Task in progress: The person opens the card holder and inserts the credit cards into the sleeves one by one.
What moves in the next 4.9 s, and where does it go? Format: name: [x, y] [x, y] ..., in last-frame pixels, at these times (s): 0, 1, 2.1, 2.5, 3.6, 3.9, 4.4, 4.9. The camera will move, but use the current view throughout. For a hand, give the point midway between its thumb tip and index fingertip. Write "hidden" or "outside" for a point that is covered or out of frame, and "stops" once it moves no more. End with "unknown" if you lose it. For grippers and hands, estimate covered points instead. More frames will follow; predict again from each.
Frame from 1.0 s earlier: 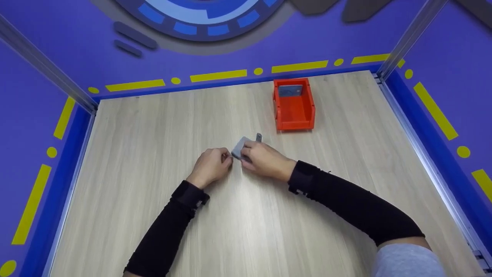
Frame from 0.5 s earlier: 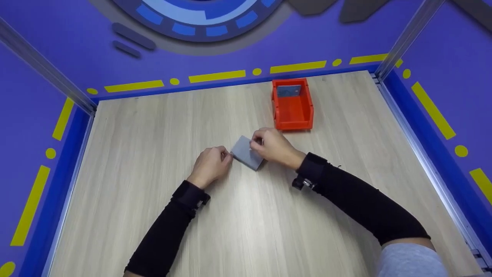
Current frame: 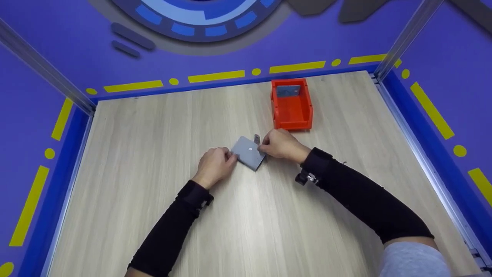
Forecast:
right hand: [264, 154] [262, 163] [264, 153] [263, 153] [252, 156] stops

